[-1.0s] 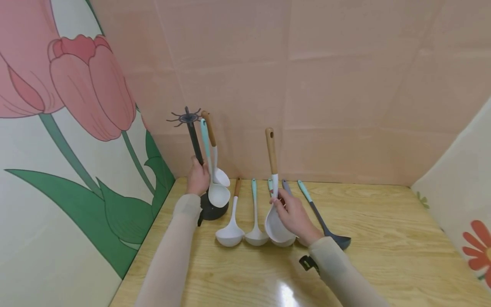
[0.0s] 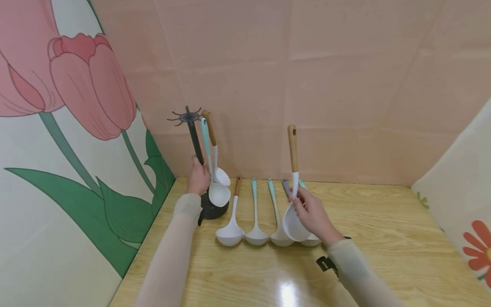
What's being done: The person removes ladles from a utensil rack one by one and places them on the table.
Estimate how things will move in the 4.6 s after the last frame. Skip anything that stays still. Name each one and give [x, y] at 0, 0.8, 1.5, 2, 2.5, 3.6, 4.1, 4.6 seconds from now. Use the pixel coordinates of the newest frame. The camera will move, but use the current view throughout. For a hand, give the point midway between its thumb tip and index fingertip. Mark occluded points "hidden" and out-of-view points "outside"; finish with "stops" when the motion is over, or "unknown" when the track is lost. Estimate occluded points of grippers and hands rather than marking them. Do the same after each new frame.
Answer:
large white ladle with wooden handle: [295, 183] [321, 185] [344, 183] [358, 189] [352, 205] [344, 212] [343, 212] [349, 221]
right hand: [300, 196] [326, 195] [349, 196] [365, 199] [363, 213] [356, 220] [357, 211] [325, 196]

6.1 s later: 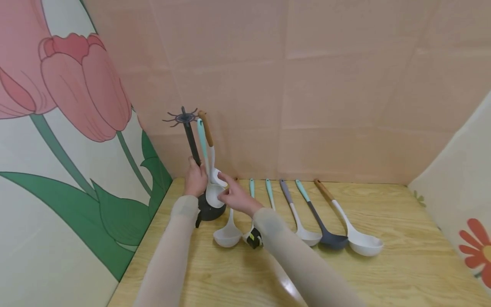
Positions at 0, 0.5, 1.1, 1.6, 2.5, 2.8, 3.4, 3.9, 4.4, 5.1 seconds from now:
pale ladle with turquoise handle: [207, 164] [207, 164] [207, 164] [207, 166] [209, 170] [208, 171] [204, 175] stops
right hand: [227, 184] [220, 185] [219, 184] [218, 185] [217, 189] [216, 191] [214, 194] stops

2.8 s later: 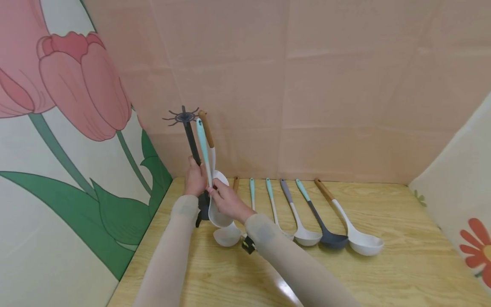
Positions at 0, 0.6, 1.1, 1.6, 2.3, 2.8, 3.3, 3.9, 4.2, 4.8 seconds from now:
pale ladle with turquoise handle: [208, 171] [204, 174] [201, 176] [201, 176] [201, 176] [201, 176] [202, 178] [204, 179] [206, 180] [212, 183]
right hand: [217, 190] [214, 193] [212, 195] [212, 195] [212, 194] [213, 196] [213, 197] [216, 199] [217, 200] [223, 202]

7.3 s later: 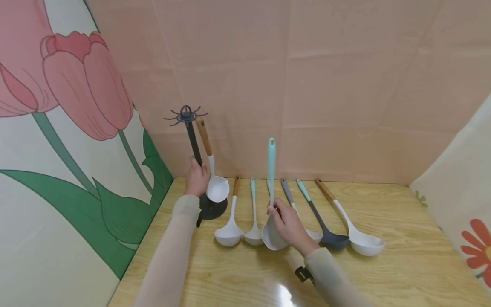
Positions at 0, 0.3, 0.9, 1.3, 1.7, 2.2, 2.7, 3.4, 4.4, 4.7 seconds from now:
pale ladle with turquoise handle: [272, 193] [284, 192] [298, 192] [308, 193] [321, 192] [336, 189] [349, 186] [371, 192] [371, 216] [370, 217]
right hand: [278, 209] [288, 208] [302, 208] [312, 208] [325, 207] [340, 205] [355, 198] [382, 205] [386, 222] [383, 224]

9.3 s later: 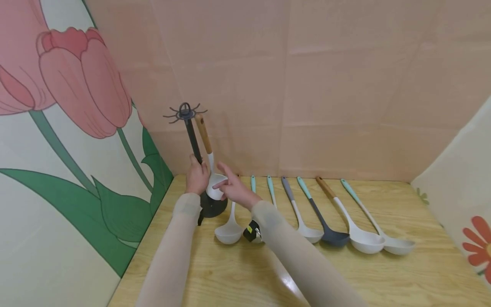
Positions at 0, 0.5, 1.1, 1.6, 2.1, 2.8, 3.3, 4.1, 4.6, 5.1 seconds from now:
small white ladle with wooden handle: [211, 158] [211, 158] [211, 159] [209, 161] [212, 165] [212, 167] [210, 167] [211, 168] [211, 169] [214, 173]
right hand: [229, 174] [227, 175] [223, 176] [220, 177] [219, 179] [220, 183] [219, 183] [219, 184] [220, 185] [222, 189]

